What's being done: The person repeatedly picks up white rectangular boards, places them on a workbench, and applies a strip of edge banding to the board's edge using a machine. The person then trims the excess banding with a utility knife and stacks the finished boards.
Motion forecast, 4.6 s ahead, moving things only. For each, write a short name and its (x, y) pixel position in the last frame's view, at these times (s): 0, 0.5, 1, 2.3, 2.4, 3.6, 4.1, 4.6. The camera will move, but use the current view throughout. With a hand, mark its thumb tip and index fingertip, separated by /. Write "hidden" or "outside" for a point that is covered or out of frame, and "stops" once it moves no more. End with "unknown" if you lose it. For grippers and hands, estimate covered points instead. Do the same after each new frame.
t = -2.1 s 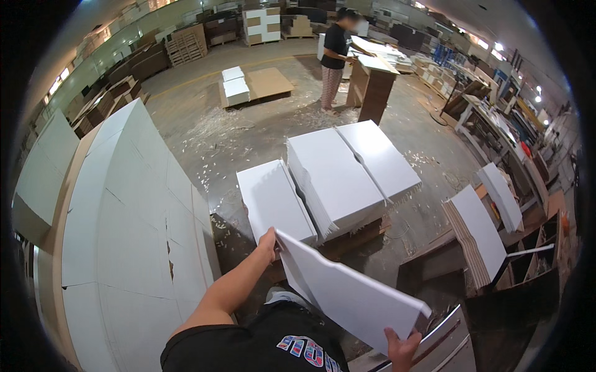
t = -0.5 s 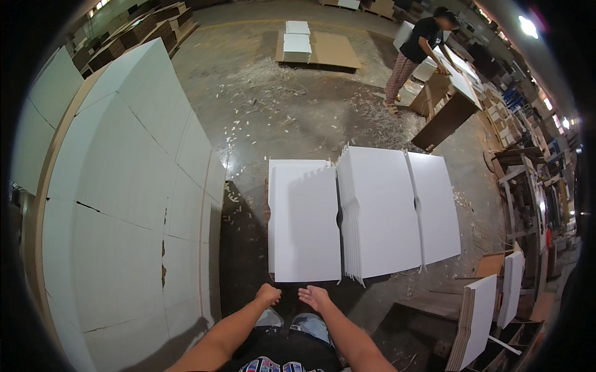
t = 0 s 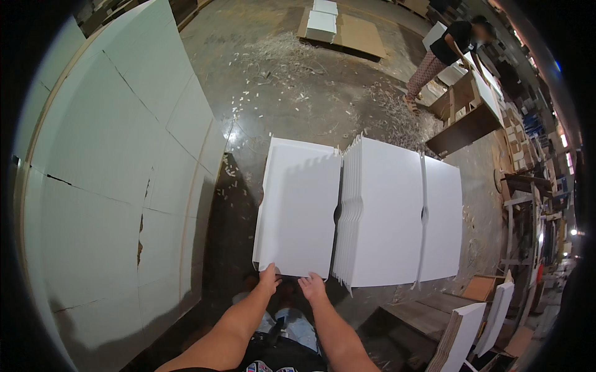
white notched board: (465, 337) (465, 337) (465, 337) (465, 337) (465, 337) (438, 357) outside outside
left hand: (273, 262)/(274, 266) (273, 254)/(277, 259) (289, 282)/(284, 288) (441, 349)/(441, 347) (453, 345)/(453, 343) (444, 325)/(438, 316) outside outside
right hand: (311, 272)/(308, 272) (314, 267)/(313, 267) (313, 294)/(317, 291) outside/(331, 370) outside/(332, 371) (407, 365)/(404, 363) outside outside

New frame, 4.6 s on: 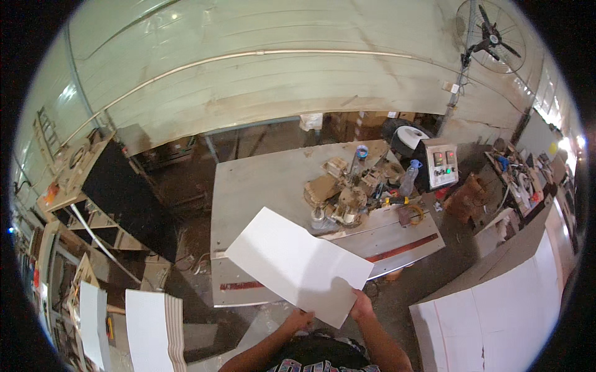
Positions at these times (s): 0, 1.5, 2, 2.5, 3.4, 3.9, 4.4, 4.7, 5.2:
white notched board: (300, 266) (363, 270) (386, 259) (375, 258) (330, 258) (306, 257) (290, 252) (281, 252) (269, 256)
left hand: (314, 313)/(310, 314) (321, 290)/(306, 280) (346, 279)/(333, 274) (334, 280)/(325, 279) (283, 269)/(277, 272) (311, 278)/(306, 276) (298, 273)/(294, 273) (284, 271)/(280, 271) (241, 270)/(220, 267)
right hand: (350, 290)/(343, 284) (415, 287)/(416, 286) (433, 272)/(438, 263) (429, 270)/(432, 262) (399, 287)/(407, 280) (380, 283)/(395, 280) (350, 306)/(353, 272) (342, 307)/(341, 272) (319, 304)/(320, 271)

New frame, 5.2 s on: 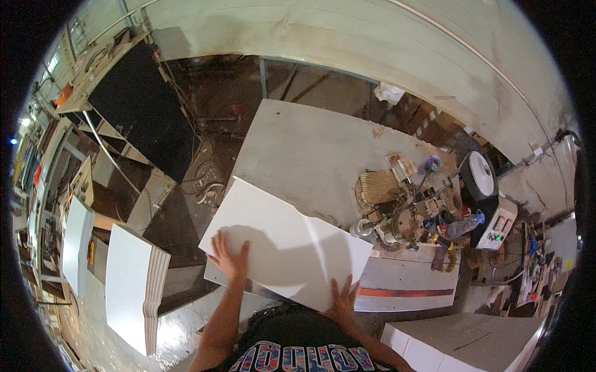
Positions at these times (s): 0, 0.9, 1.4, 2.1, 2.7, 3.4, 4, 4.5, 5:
white notched board: (287, 245) (257, 237) (297, 243) (350, 268) (345, 297) (336, 291) (335, 288) (339, 287) (341, 286)
left hand: (248, 245)/(225, 233) (198, 249)/(184, 250) (206, 243)/(205, 242) (256, 247)/(250, 237) (245, 252)/(260, 256) (251, 254)/(260, 250) (258, 251)/(259, 246) (261, 248)/(261, 247) (262, 247)/(263, 246)
right hand: (316, 312)/(333, 281) (319, 261)/(333, 245) (397, 250)/(389, 240) (433, 271)/(429, 266) (409, 287)/(405, 278) (373, 283)/(377, 280) (367, 280)/(372, 276) (368, 281)/(375, 278) (380, 279)/(386, 278)

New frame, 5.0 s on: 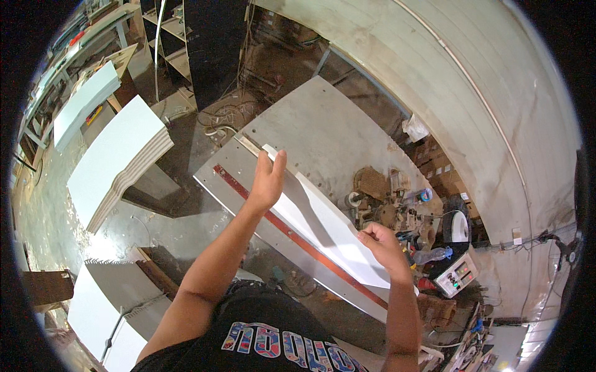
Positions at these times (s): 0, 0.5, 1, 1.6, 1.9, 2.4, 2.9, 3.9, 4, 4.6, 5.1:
white notched board: (324, 223) (325, 221) (329, 221) (339, 226) (332, 230) (350, 231) (329, 232) (252, 327) (238, 337) outside outside
left hand: (281, 152)/(276, 159) (281, 151)/(277, 157) (285, 148)/(278, 160) (270, 147)/(260, 144) (271, 144)/(253, 144) (266, 143)/(261, 145) (271, 184)/(265, 168) (224, 339)/(219, 336) (216, 352)/(216, 350) outside outside
right hand: (358, 236)/(362, 239) (351, 223)/(359, 232) (370, 237)/(374, 243) (350, 230)/(364, 232) (382, 257)/(398, 238) (410, 269)/(416, 255) (400, 298)/(394, 287) (321, 262)/(315, 245) (298, 278)/(290, 260) outside outside

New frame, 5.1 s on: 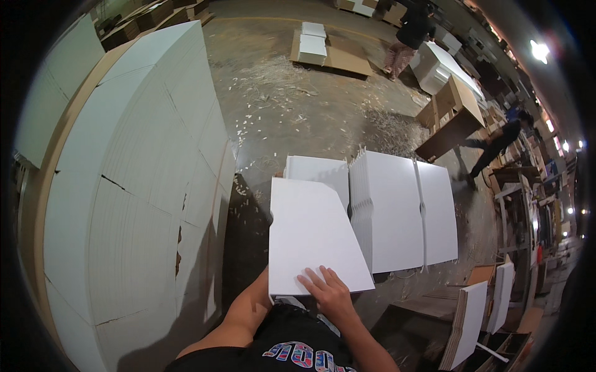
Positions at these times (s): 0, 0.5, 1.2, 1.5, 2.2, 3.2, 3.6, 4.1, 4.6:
white notched board: (313, 238) (316, 219) (313, 214) (312, 216) (313, 213) (319, 208) (319, 208) (319, 208) hidden
left hand: (280, 220)/(302, 218) (281, 217)/(298, 222) (292, 276)/(276, 257) (286, 271)/(277, 258) (289, 268)/(281, 258) (328, 288)/(330, 275) (337, 303)/(340, 296) (355, 317)/(356, 310) (397, 331)/(398, 323)
right hand: (321, 290)/(302, 275) (323, 270)/(307, 253) (312, 282)/(313, 276) (324, 270)/(323, 272) (325, 269)/(324, 269) (337, 335)/(340, 336) (336, 352)/(334, 352) outside outside/(325, 368)

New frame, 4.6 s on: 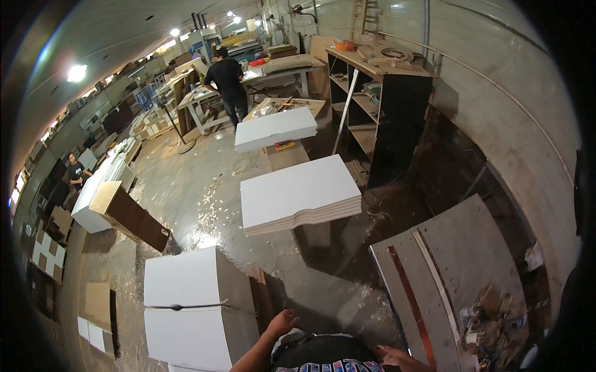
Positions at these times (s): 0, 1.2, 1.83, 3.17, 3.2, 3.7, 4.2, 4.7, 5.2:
white notched board: (299, 190) (299, 190) (299, 190) (299, 212) (301, 213) (320, 244) (389, 295) (420, 318) (417, 321)
smartphone: hidden (365, 290) (359, 308) hidden hidden hidden hidden hidden hidden
left hand: (298, 319)/(292, 313) (297, 217)/(304, 200) (300, 216)/(304, 199) (250, 223)/(240, 216) (249, 226)/(240, 219) (286, 238)/(283, 245) (365, 280)/(359, 283) (387, 326)/(388, 321) (408, 270)/(415, 251)
right hand: (377, 354)/(373, 347) (349, 301)/(377, 293) (358, 304)/(356, 313) (276, 257)/(281, 260) (279, 259)/(282, 260) (324, 297)/(324, 297) (355, 347)/(354, 339) outside outside

